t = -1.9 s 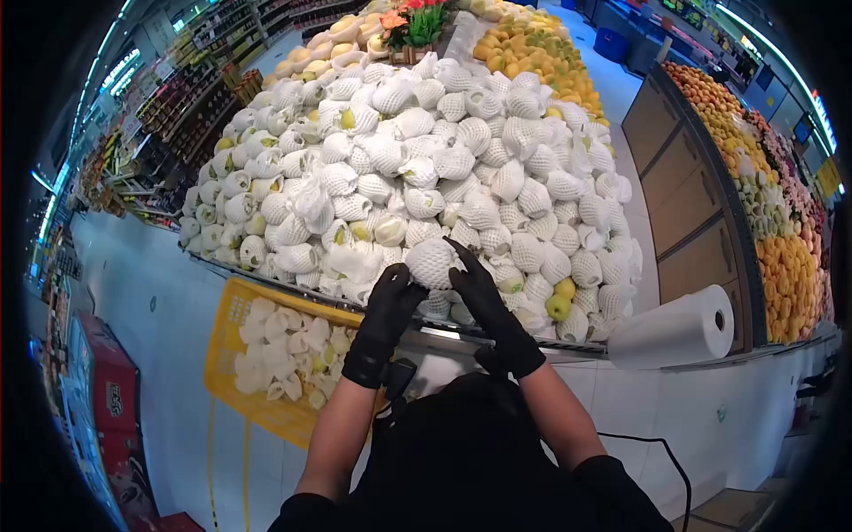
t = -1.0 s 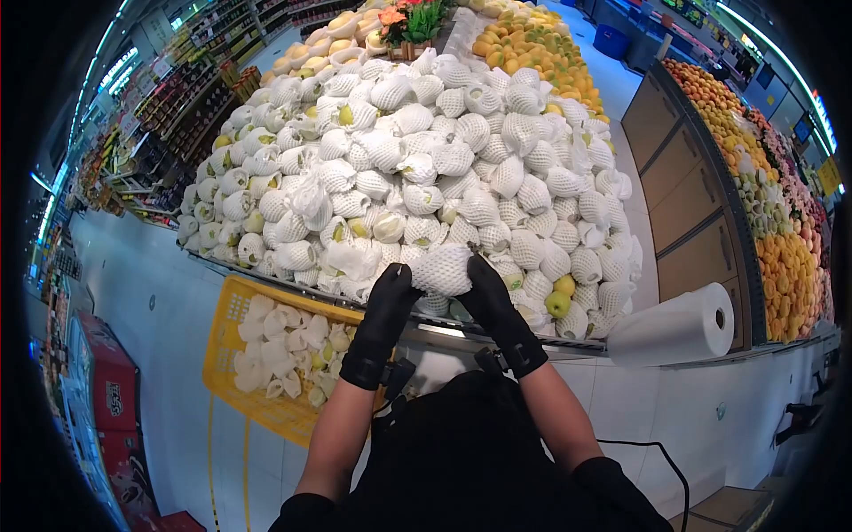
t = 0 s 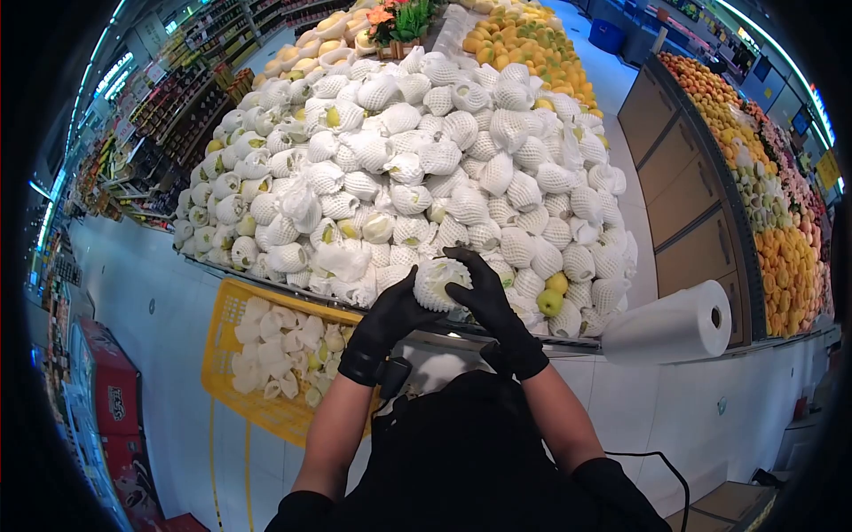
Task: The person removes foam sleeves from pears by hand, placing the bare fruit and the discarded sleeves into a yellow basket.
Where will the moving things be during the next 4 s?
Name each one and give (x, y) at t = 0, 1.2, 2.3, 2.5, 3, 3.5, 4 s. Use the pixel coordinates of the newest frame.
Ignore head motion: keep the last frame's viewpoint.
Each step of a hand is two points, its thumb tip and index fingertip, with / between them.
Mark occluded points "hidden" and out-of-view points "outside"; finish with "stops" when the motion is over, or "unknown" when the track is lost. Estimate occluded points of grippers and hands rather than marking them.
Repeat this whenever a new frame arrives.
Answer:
pale pear in tissue paper: (441, 283) (494, 263) (451, 292) (430, 300) (362, 332) (308, 357) (288, 369)
white foam net sleeve: (439, 285) (473, 267) (364, 343) (330, 357) (267, 395) (233, 424) (237, 426)
left hand: (443, 304)/(443, 273) (431, 263)/(453, 257) (373, 355)/(365, 345) (351, 368)/(343, 362) (298, 395)/(296, 389) (270, 420)/(266, 417) (276, 427)/(269, 422)
right hand: (448, 290)/(447, 253) (503, 267)/(491, 256) (469, 295)/(448, 287) (446, 299)/(428, 290) (372, 323)/(362, 325) (311, 375)/(308, 348) (285, 374)/(290, 361)

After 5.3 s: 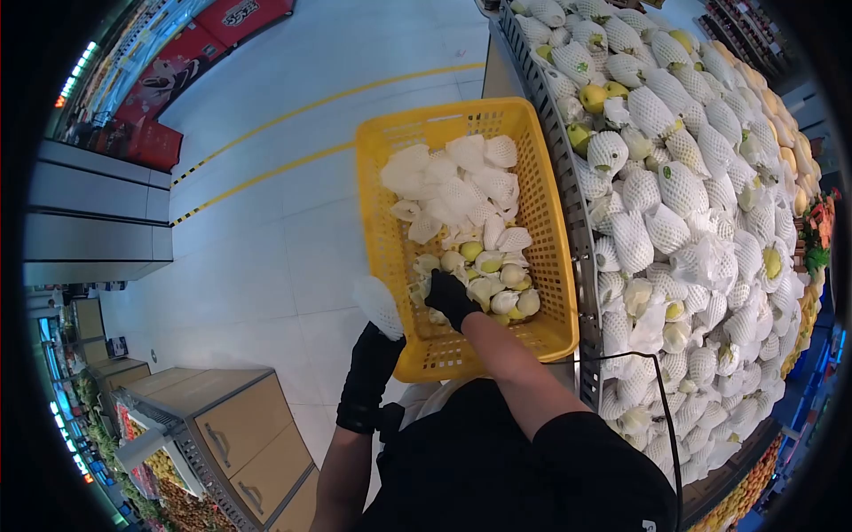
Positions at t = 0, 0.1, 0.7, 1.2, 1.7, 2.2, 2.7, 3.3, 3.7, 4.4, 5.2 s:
white foam net sleeve: (379, 307) (375, 307) (394, 278) (451, 254) (456, 204) (456, 204) (456, 204) (456, 204) hidden hidden hidden
left hand: (407, 335)/(396, 316) (404, 334)/(391, 315) (407, 313)/(403, 301) (419, 301)/(420, 287) (410, 312)/(414, 296) (405, 317)/(407, 297) (398, 310)/(403, 292) (496, 341)/(510, 326) (553, 380)/(557, 377) (579, 435)/(585, 425) (589, 446)/(590, 442)
right hand: (429, 300)/(435, 280) (431, 300)/(436, 279) (443, 270)/(435, 271) (460, 265)/(461, 267) (475, 208)/(467, 194) (491, 253)/(479, 253) (515, 314)/(507, 312) (579, 459)/(572, 451) (587, 484)/(581, 477) (610, 502)/(609, 497) (602, 510)/(601, 506)

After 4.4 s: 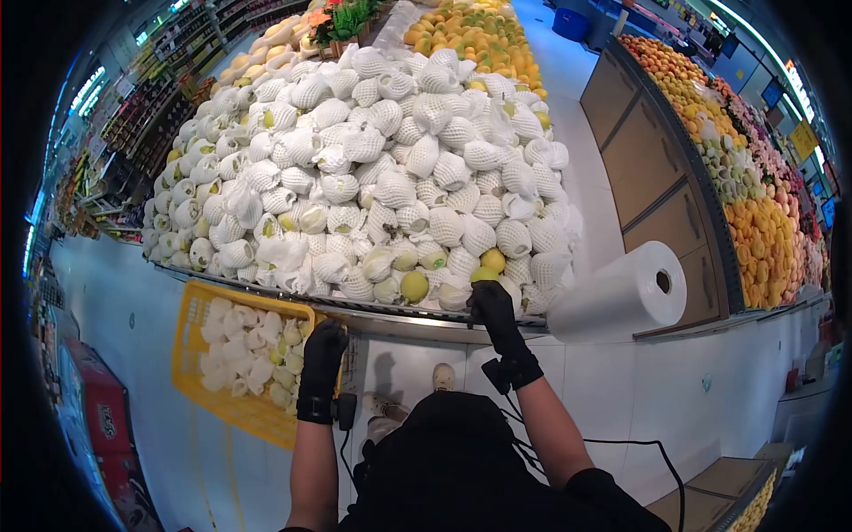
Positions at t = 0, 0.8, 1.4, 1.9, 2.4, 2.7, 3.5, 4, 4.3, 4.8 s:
bare green pear: (483, 278) (483, 278) (481, 280) (480, 272) (462, 303) (443, 301) (425, 302) (422, 300) (394, 307) (336, 317)
left hand: (333, 332)/(334, 323) (353, 323)/(362, 320) (354, 322)/(363, 329) (391, 317)/(400, 308) (452, 315)/(456, 299) (437, 315)/(434, 295) (436, 323)/(428, 297) (413, 315)/(403, 291) (387, 324)/(378, 299) (314, 327)/(321, 310)
right hand: (478, 293)/(474, 293) (508, 299)/(510, 298) (492, 291)/(482, 266) (477, 280)/(488, 261) (465, 316)/(466, 286) (450, 323)/(452, 283) (445, 320)/(442, 283) (437, 317)/(433, 285) (414, 321)/(409, 296) (341, 332)/(339, 301)

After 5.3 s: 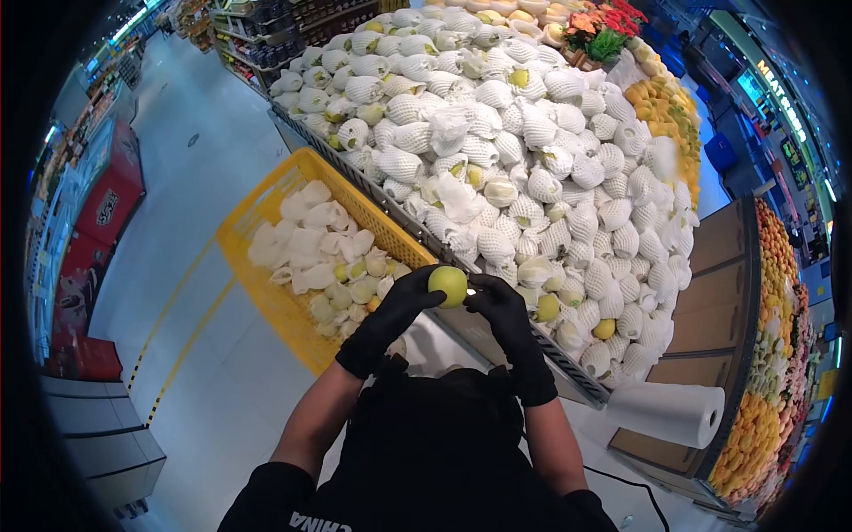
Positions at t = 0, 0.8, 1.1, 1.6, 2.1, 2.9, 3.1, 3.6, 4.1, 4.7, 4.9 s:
bare green pear: (447, 286) (322, 264) (329, 260) (364, 280) (376, 302) (384, 310) (384, 310) (384, 310) hidden hidden hidden
pale pear in tissue paper: (495, 246) (495, 246) (495, 246) (495, 246) (495, 246) (495, 246) (495, 246) (493, 246) (516, 234) (533, 252) (541, 255)
white foam net sleeve: (495, 246) (495, 246) (495, 246) (495, 246) (495, 246) (495, 246) (495, 246) (492, 245) (516, 234) (533, 252) (541, 255)
left hand: (445, 293)/(450, 270) (326, 270)/(334, 271) (343, 274)/(333, 257) (372, 297)/(371, 280) (381, 316)/(382, 300) (372, 270)/(375, 270) (377, 279)/(380, 276) (388, 268)/(394, 267) (411, 263)/(415, 259) (521, 252)/(524, 235) (541, 274)/(548, 235)
right hand: (474, 303)/(472, 282) (421, 295)/(418, 292) (423, 280)/(419, 280) (429, 288)/(426, 288) (434, 292)/(432, 293) (442, 287)/(437, 288) (460, 292)/(458, 296) (487, 258)/(504, 234) (512, 239)/(536, 226) (537, 263)/(550, 243) (544, 273)/(567, 243)

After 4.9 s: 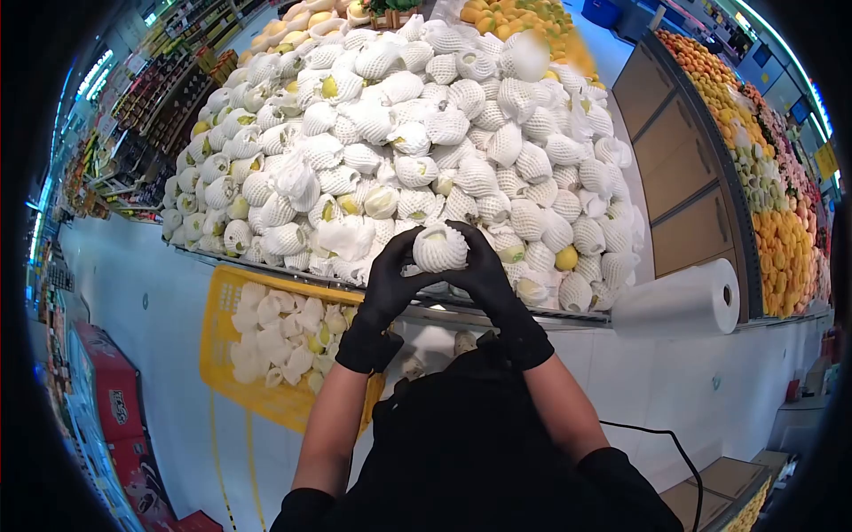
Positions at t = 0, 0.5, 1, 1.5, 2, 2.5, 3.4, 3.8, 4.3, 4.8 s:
pale pear in tissue paper: (439, 249) (440, 248) (429, 254) (401, 261) (407, 260) (432, 259) (464, 263) (429, 255) (400, 275) (358, 307)
white foam net sleeve: (439, 249) (440, 248) (430, 254) (401, 261) (406, 260) (423, 262) (440, 267) (398, 265) (378, 288) (364, 332)
left hand: (441, 275)/(426, 232) (439, 278)/(423, 231) (423, 270)/(409, 236) (374, 263)/(380, 267) (377, 258)/(383, 260) (409, 253)/(398, 256) (442, 272)/(442, 259) (417, 275)/(403, 251) (381, 306)/(367, 273) (339, 350)/(335, 336)
right hand: (439, 276)/(449, 227) (444, 274)/(452, 225) (442, 265)/(447, 235) (423, 264)/(421, 245) (428, 264)/(424, 248) (460, 254)/(446, 242) (477, 285)/(475, 229) (449, 273)/(448, 240) (406, 281)/(398, 273) (353, 312)/(351, 304)

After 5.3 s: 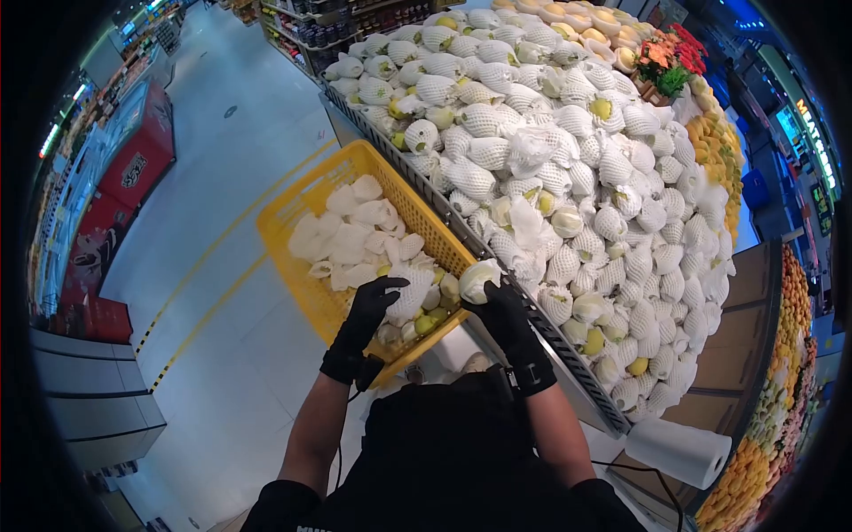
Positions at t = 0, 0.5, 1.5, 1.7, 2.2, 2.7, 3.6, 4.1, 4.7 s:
pale pear in tissue paper: (481, 282) (460, 287) (384, 281) (400, 282) (439, 301) (447, 306) (447, 306) (447, 306) hidden
white foam net sleeve: (407, 291) (384, 246) stops
left hand: (398, 295)/(406, 285) (356, 235)/(353, 217) (394, 291)/(385, 277) (410, 294)/(397, 276) (447, 312)/(441, 296) (433, 311)/(431, 298) (383, 282)/(389, 276) (407, 287)/(414, 281) (473, 302)/(478, 297)
right hand: (480, 291)/(477, 273) (467, 287)/(457, 279) (448, 282)/(446, 275) (468, 281)/(465, 275) (486, 287)/(480, 283) (489, 289)/(483, 284) (477, 297)/(471, 297) (501, 317)/(493, 318) (561, 353)/(553, 355)

